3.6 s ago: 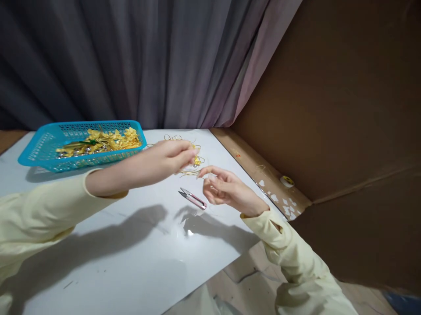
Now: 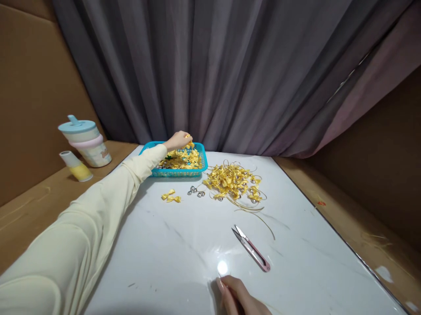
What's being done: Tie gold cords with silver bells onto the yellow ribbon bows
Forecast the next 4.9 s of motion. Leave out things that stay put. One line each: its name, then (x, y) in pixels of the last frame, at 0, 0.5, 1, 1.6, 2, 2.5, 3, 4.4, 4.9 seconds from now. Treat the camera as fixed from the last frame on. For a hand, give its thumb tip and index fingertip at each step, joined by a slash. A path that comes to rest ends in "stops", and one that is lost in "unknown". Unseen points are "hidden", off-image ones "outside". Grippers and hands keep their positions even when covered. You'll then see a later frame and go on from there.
handful of yellow ribbon bows: (190, 145) (178, 125) (184, 225) (187, 233) (189, 229) (180, 223) stops
bunch of gold cords: hidden hidden hidden hidden hidden (162, 155) (164, 145) (163, 137) (160, 142)
left hand: (191, 139)/(191, 144) (178, 115)/(182, 120) (183, 223)/(177, 230) (186, 230)/(180, 233) (191, 234)/(183, 228) (166, 170)/(169, 165) (168, 152)/(168, 151) unknown

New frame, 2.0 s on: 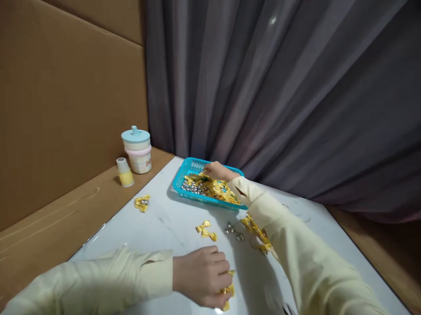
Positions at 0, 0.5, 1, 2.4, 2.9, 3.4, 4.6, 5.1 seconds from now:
handful of yellow ribbon bows: (228, 290) (216, 276) stops
bunch of gold cords: hidden (199, 175) (203, 166) (207, 160) (203, 164) (210, 158) (283, 265) (290, 275)
left hand: (228, 297)/(219, 283) (212, 205)/(213, 198) (205, 174)/(204, 172) unknown
right hand: (204, 174)/(203, 173) (198, 174)/(199, 171) (203, 166)/(204, 165) (202, 160)/(203, 161) (197, 166)/(197, 165) (203, 162)/(202, 164) (293, 280)/(282, 258) (240, 270)/(235, 272)

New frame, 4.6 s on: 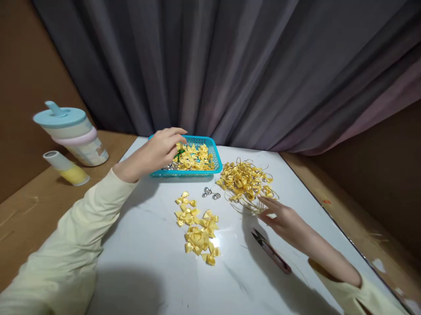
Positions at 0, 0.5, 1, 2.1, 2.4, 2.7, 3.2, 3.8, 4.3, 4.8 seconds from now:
yellow ribbon bow: hidden hidden (218, 243) (230, 261) (228, 259) (228, 269) (228, 268) (215, 258) (217, 256) (219, 255)
left hand: (174, 147)/(184, 147) (192, 259)/(179, 266) (220, 238)/(221, 238) (228, 266)/(222, 258) (229, 257)/(224, 260) (230, 264)/(222, 265) (233, 267)/(217, 266) (220, 250)/(209, 252) stops
right hand: (259, 214)/(251, 201) (220, 222)/(217, 224) (224, 242)/(230, 245) (235, 257)/(243, 260) (235, 264)/(243, 263) (232, 261)/(243, 265) (234, 264)/(244, 264) (250, 180)/(242, 174) (258, 179)/(244, 168) (226, 265)/(228, 250)

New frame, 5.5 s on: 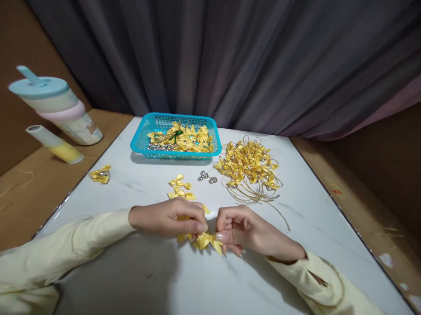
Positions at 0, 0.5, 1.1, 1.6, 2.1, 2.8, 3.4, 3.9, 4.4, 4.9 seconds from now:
yellow ribbon bow: (209, 242) (209, 242) (194, 256) (183, 268) stops
yellow ribbon bow: hidden hidden hidden (202, 203) (205, 219) (213, 230) (207, 233) (204, 240) (205, 245) (207, 246)
left hand: (206, 227)/(195, 240) (205, 225)/(196, 237) (187, 268)/(173, 257) (172, 247)/(168, 243) (203, 215)/(203, 209) (204, 216)/(207, 211) (200, 225)/(202, 221) (200, 236)/(203, 231) (200, 243)/(199, 239) (205, 246)/(199, 239)
right hand: (214, 239)/(227, 238) (213, 239)/(225, 238) (204, 185)/(202, 180) (210, 207)/(204, 213) (208, 223)/(208, 222) (214, 228)/(220, 229) (214, 233)/(216, 232) (211, 243)/(218, 240) (210, 248)/(217, 247) (211, 248)/(213, 245)

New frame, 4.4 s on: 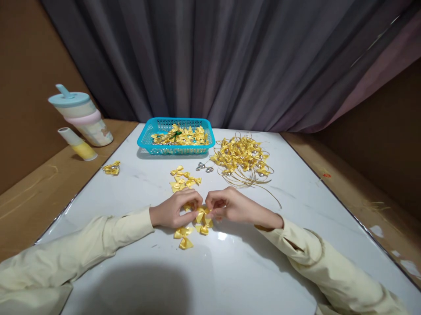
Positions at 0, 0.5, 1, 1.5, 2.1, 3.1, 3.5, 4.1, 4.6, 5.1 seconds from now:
left hand: (198, 213)/(197, 211) (203, 215)/(198, 211) (203, 219)/(197, 218) (202, 212)/(194, 218) (203, 209)/(195, 217) (202, 230)/(200, 220) (208, 232)/(202, 222) (203, 204)/(200, 208) (201, 196)/(197, 206) (199, 214)/(202, 208)
right hand: (207, 216)/(212, 214) (208, 218)/(209, 215) (211, 217)/(210, 219) (207, 217)/(217, 217) (208, 217)/(219, 217) (210, 220)/(209, 223) (218, 226)/(214, 223) (213, 210)/(206, 203) (202, 211)/(207, 204) (207, 222)/(213, 214)

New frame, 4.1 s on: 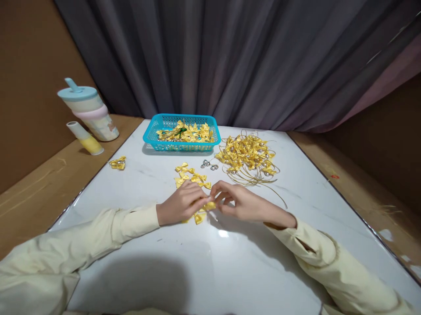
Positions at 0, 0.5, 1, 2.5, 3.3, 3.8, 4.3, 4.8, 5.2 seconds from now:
yellow ribbon bow: (209, 206) (207, 204) (209, 210) (211, 226) (210, 216) (210, 202) hidden hidden hidden
left hand: (209, 201)/(205, 205) (206, 193)/(202, 203) (205, 210)/(207, 205) (208, 226)/(202, 225) (210, 209)/(200, 215) (208, 195)/(201, 203) (194, 168)/(193, 166) (204, 221)/(181, 236) (208, 224)/(193, 230)
right hand: (219, 207)/(212, 200) (207, 207)/(212, 201) (213, 218)/(219, 211) (213, 223)/(224, 224) (213, 215)/(225, 216) (213, 199)/(219, 196) (199, 226)/(199, 221) (205, 220)/(205, 221) (206, 216)/(205, 209)

